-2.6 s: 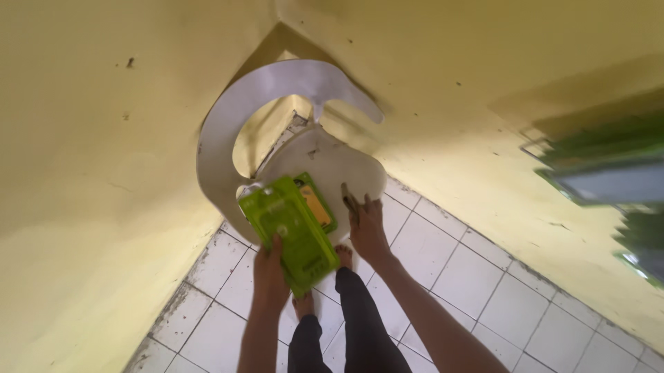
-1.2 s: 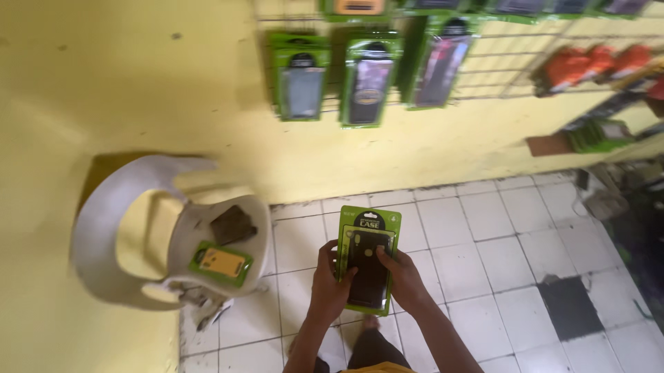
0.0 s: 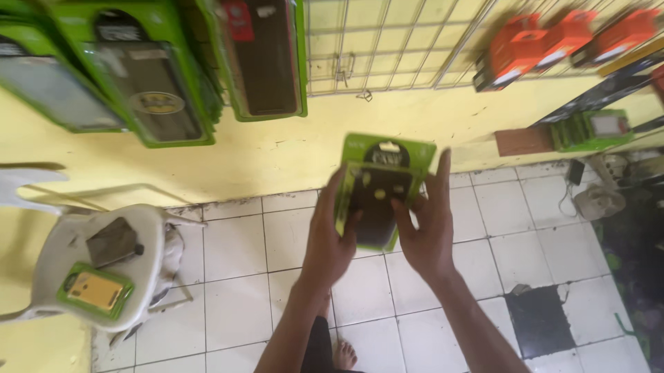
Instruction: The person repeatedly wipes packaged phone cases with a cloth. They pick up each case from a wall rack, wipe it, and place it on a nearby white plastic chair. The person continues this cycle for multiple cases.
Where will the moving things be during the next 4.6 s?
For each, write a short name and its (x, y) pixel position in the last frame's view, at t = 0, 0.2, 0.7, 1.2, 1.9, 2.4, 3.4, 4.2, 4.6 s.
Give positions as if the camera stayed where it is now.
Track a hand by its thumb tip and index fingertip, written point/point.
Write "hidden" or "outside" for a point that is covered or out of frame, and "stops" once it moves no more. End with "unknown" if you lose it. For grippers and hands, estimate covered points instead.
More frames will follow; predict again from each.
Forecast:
black phone case in green packaging: (381, 193) (359, 134) (353, 107) (278, 115) stops
yellow phone case in green packaging: (95, 291) (95, 291) (95, 291) (95, 291) (95, 291) (95, 291) (96, 289) (90, 319) (58, 355)
dark brown cloth: (113, 242) (113, 242) (113, 242) (113, 242) (113, 242) (113, 242) (113, 242) (122, 220) (121, 260)
left hand: (356, 210)/(341, 166) (345, 156)/(334, 116) (340, 128)/(329, 94) (340, 139)/(320, 103) outside outside (96, 312)/(81, 314) (83, 328)/(87, 321) outside/(56, 353)
right hand: (397, 202)/(442, 151) (379, 145)/(393, 101) (370, 119)/(376, 79) (363, 136)/(374, 94) (312, 348)/(313, 317) outside (115, 288)/(113, 273) (120, 233)/(117, 222) (117, 245)/(116, 246)

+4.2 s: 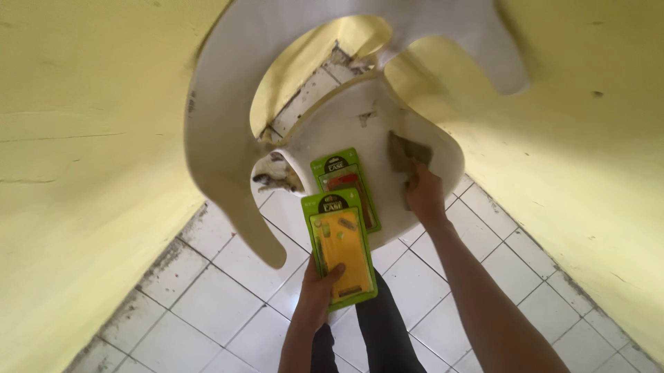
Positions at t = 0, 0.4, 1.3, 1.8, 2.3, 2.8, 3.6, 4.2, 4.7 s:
yellow phone case in green packaging: (339, 249) (346, 309) outside outside outside outside outside outside (319, 323)
dark brown cloth: (409, 157) (468, 275) outside outside outside outside outside outside (440, 294)
left hand: (341, 265)/(330, 243) (345, 345)/(342, 304) outside outside outside outside outside outside (302, 322)/(309, 312)
right hand: (411, 179)/(412, 160) (531, 301)/(492, 269) outside outside outside outside outside outside (452, 305)/(447, 302)

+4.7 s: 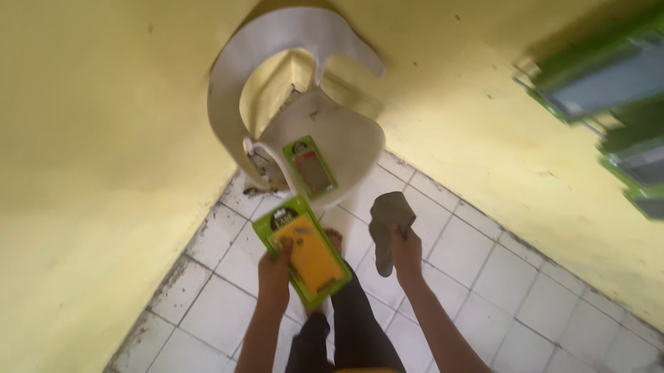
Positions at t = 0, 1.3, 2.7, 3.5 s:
yellow phone case in green packaging: (302, 252) (419, 313) outside outside
dark brown cloth: (390, 228) (341, 156) stops
left hand: (287, 241)/(293, 241) (424, 301)/(419, 298) outside outside
right hand: (394, 226)/(393, 229) (444, 307)/(440, 300) outside outside

